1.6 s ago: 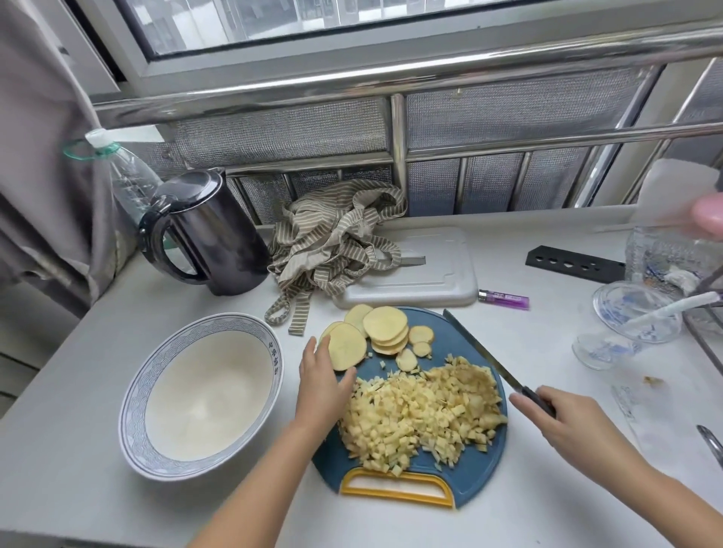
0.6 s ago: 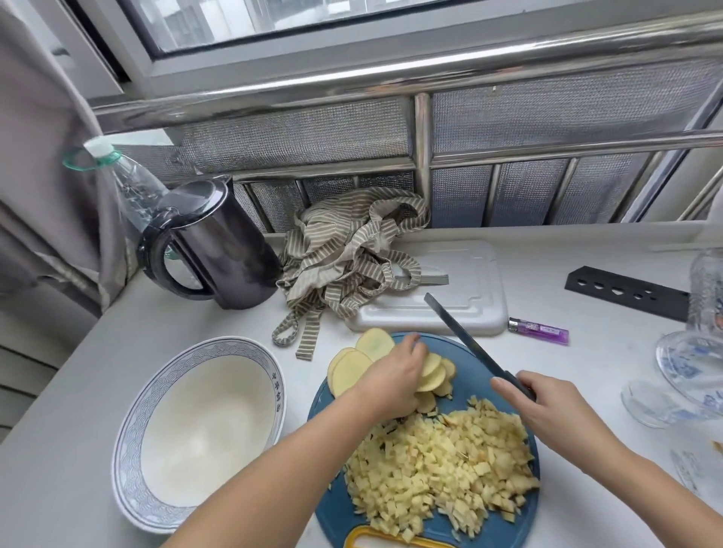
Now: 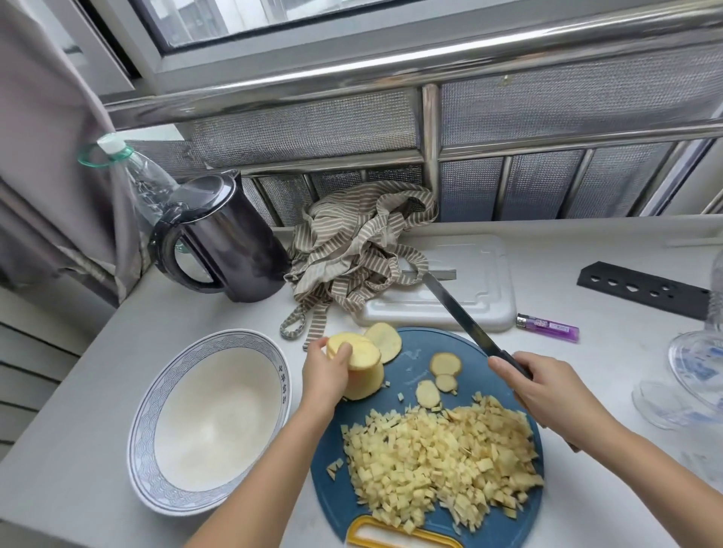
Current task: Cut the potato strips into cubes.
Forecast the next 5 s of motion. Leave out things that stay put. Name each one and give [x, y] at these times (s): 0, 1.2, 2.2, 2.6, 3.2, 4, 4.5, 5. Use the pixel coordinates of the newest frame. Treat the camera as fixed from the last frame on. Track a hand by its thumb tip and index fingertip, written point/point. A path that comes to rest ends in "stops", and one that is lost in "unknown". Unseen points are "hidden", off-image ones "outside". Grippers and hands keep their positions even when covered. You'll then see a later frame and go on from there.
black kitchen knife: [480, 337] [471, 348] [376, 330] [365, 333] [409, 329] [459, 324] [469, 313] [449, 324]
stack of potato slices: [354, 350] [362, 366] [346, 374] [343, 374] [354, 373] [363, 372] [363, 383] [363, 383]
medium potato slice: hidden hidden [362, 367] [357, 374] [385, 368] [440, 369] [449, 360] [437, 367]
left hand: [343, 340]/[326, 333] [374, 369]/[357, 341] [315, 358]/[322, 344] [315, 365]/[321, 341] [327, 363]/[339, 340] [371, 392]/[349, 338] [392, 344]/[374, 322] [364, 342]/[365, 339]
right hand: [488, 360]/[519, 390] [471, 363]/[503, 391] [351, 374]/[387, 361] [354, 365]/[375, 354] [380, 358]/[406, 360] [443, 360]/[462, 363] [452, 350]/[472, 353] [444, 348]/[448, 349]

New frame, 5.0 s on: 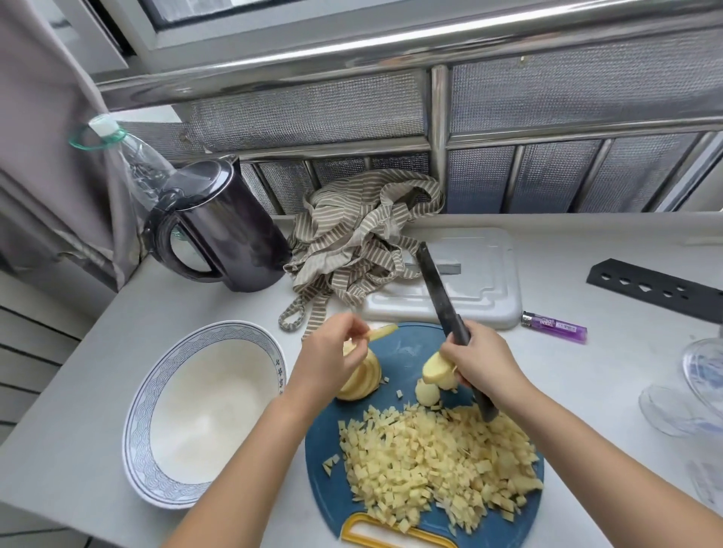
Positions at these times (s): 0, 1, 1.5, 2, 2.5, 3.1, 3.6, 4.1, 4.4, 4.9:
black kitchen knife: [452, 322] [399, 303] [368, 324] [455, 300] [475, 316] [437, 346] [434, 331] [422, 332] [417, 346] [425, 300]
stack of potato slices: [360, 377] [352, 372] [350, 369] [361, 365] [349, 364] [360, 371] [352, 378] stops
pale round potato slice: [380, 332] [382, 355] hidden hidden hidden hidden hidden hidden hidden hidden
medium potato slice: [438, 366] hidden hidden [429, 364] [437, 359] [354, 374] [347, 374] hidden hidden hidden
small potato slice: [448, 362] [448, 362] [448, 362] [448, 362] [448, 362] [448, 362] [446, 364] [363, 347] [348, 372] hidden
small oval potato slice: [427, 392] [427, 392] [427, 392] [427, 392] [427, 392] [427, 392] [427, 392] [427, 392] [427, 392] [412, 370]
left hand: [364, 339]/[365, 335] [367, 399]/[341, 350] [371, 383]/[334, 352] [378, 384]/[346, 338] [439, 381]/[445, 341] [354, 391]/[365, 348] [442, 364]/[435, 351] [362, 349]/[360, 335] [347, 370]/[343, 359] [410, 358]/[421, 373]
right hand: [447, 347]/[450, 348] [393, 344]/[407, 342] [375, 355]/[381, 355] [459, 336]/[470, 336] [477, 351]/[487, 354] [459, 365]/[452, 360] [451, 367]/[458, 356] [436, 379]/[440, 362] [436, 384]/[432, 373] [419, 371]/[442, 336]

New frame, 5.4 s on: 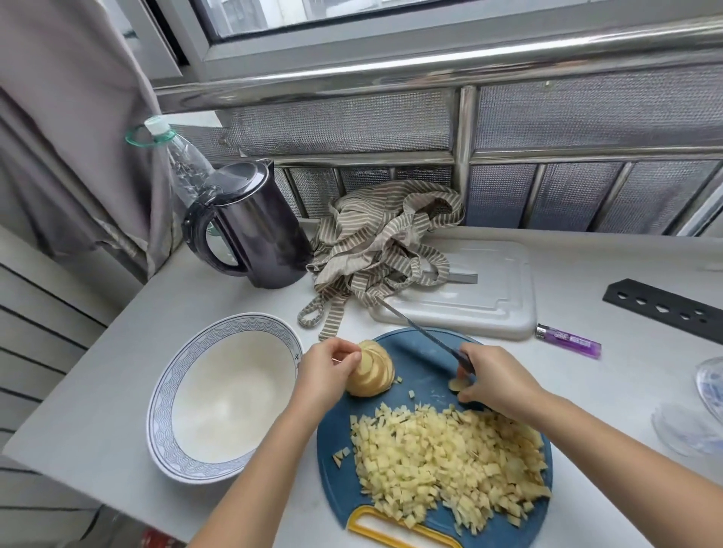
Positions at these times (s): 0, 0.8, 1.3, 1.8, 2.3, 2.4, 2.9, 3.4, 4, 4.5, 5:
black kitchen knife: [443, 346] [422, 309] [464, 344] [466, 344] [487, 349] [487, 349] [477, 348] [478, 369] [472, 356] stops
stack of potato slices: [371, 368] [371, 368] [371, 368] [373, 365] [406, 366] [419, 365] [443, 354] [450, 359] [451, 353] [443, 337] [444, 335]
tiny potato end slice: [458, 384] [401, 359] [366, 364] hidden hidden hidden hidden hidden hidden hidden hidden
left hand: [357, 354]/[362, 353] [409, 362]/[404, 362] [371, 361]/[365, 358] [392, 384]/[346, 329] [402, 399]/[398, 342] [410, 398]/[414, 341] [445, 389]/[402, 325] [440, 391]/[408, 333] [458, 389]/[428, 326] [448, 353]/[422, 350] [447, 366]/[420, 360]
right hand: [461, 395]/[464, 375] [402, 362]/[435, 347] [460, 370]/[479, 378] [462, 370]/[480, 377] [491, 373]/[515, 386] [498, 369]/[523, 388] [497, 358]/[521, 385] [493, 385]/[517, 420] [493, 359]/[520, 395] [491, 356]/[515, 386] [498, 367]/[513, 390]

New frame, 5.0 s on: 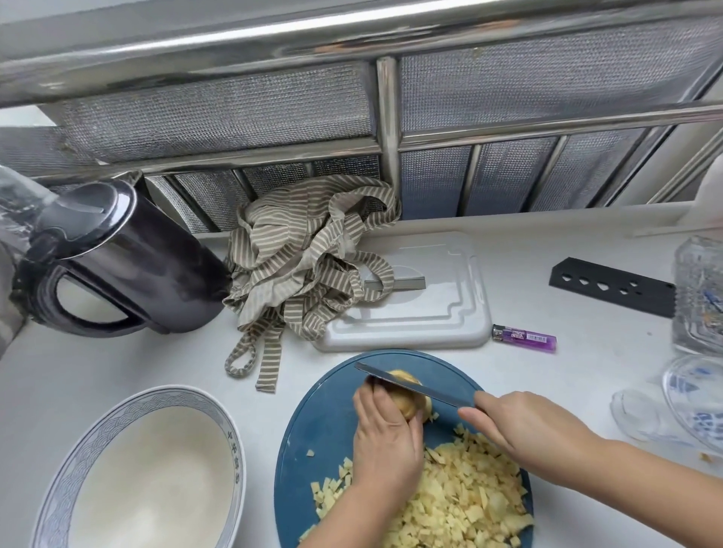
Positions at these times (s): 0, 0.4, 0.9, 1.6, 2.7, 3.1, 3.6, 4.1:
black kitchen knife: [435, 394] [439, 393] [420, 388] [431, 390] [423, 400] [420, 401] [416, 399] [420, 391]
left hand: [410, 401]/[379, 393] [416, 412]/[382, 388] [419, 413]/[388, 383] [413, 417]/[395, 389] [396, 413]/[386, 411] [415, 417]/[390, 409] [416, 418]/[395, 410] [418, 419]/[393, 399]
right hand: [473, 422]/[485, 422] [455, 394]/[487, 418] [433, 389]/[467, 410] [458, 395]/[495, 415] [442, 408]/[473, 429] [451, 415]/[478, 434] [435, 403]/[469, 423] [434, 392]/[464, 416]

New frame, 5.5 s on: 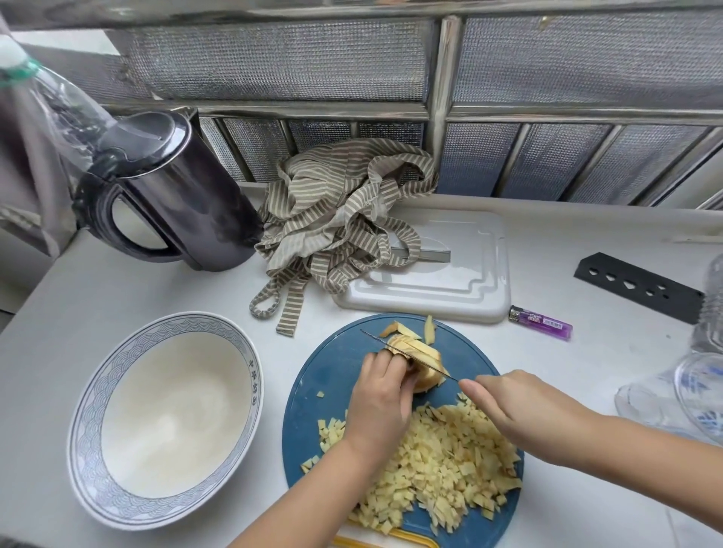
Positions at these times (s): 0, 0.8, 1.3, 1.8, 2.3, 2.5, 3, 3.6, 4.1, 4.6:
black kitchen knife: [435, 369] [425, 369] [422, 355] [446, 367] [442, 372] [436, 369] [433, 374] [431, 366] [448, 375] [443, 383]
left hand: [411, 371]/[408, 371] [415, 370]/[411, 375] [418, 371]/[415, 371] [419, 372]/[410, 371] [422, 369]/[409, 376] [418, 366]/[406, 374] [417, 369]/[406, 380] [421, 376]/[414, 374] [415, 393]/[408, 388] [415, 387]/[411, 390]
right hand: [463, 381]/[492, 409] [433, 364]/[467, 396] [433, 350]/[469, 378] [468, 370]/[504, 398] [460, 369]/[500, 400] [456, 371]/[498, 402] [448, 371]/[489, 399] [432, 352]/[468, 381] [457, 364]/[493, 400] [450, 373]/[492, 403]

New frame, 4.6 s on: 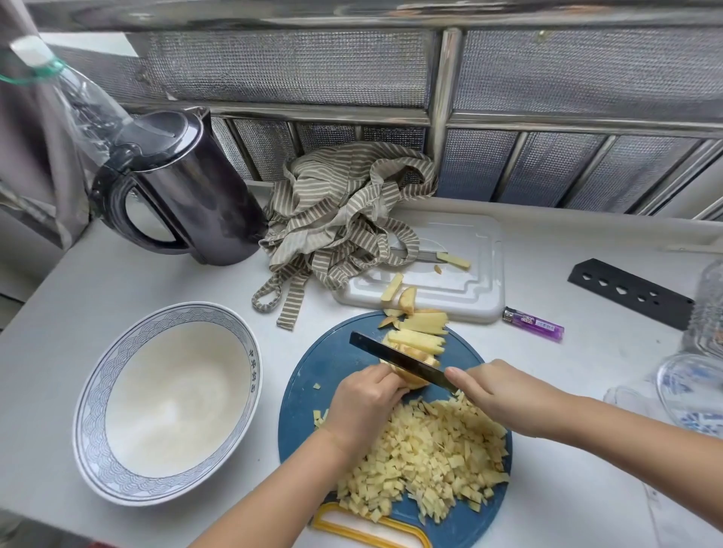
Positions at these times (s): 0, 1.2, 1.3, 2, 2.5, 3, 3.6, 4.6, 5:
black kitchen knife: [435, 376] [424, 377] [431, 376] [505, 298] [509, 315] [518, 311] [535, 313] [519, 359] [492, 376]
pair of potato strips: [400, 293] [400, 293] [400, 293] [409, 292] [428, 312] [433, 326] hidden hidden hidden
left hand: [408, 381]/[405, 384] [388, 385]/[384, 387] [384, 388]/[379, 383] [421, 288]/[389, 271] [429, 318]/[436, 307] [435, 306]/[433, 310] [463, 274]/[453, 266] [411, 390]/[442, 316] [419, 390]/[438, 326]
right hand: [442, 367]/[481, 397] [425, 362]/[461, 398] [434, 358]/[469, 400] [507, 282]/[522, 330] [513, 301]/[528, 344] [524, 298]/[536, 343] [542, 302]/[545, 348] [526, 349]/[535, 399] [507, 379]/[523, 433]

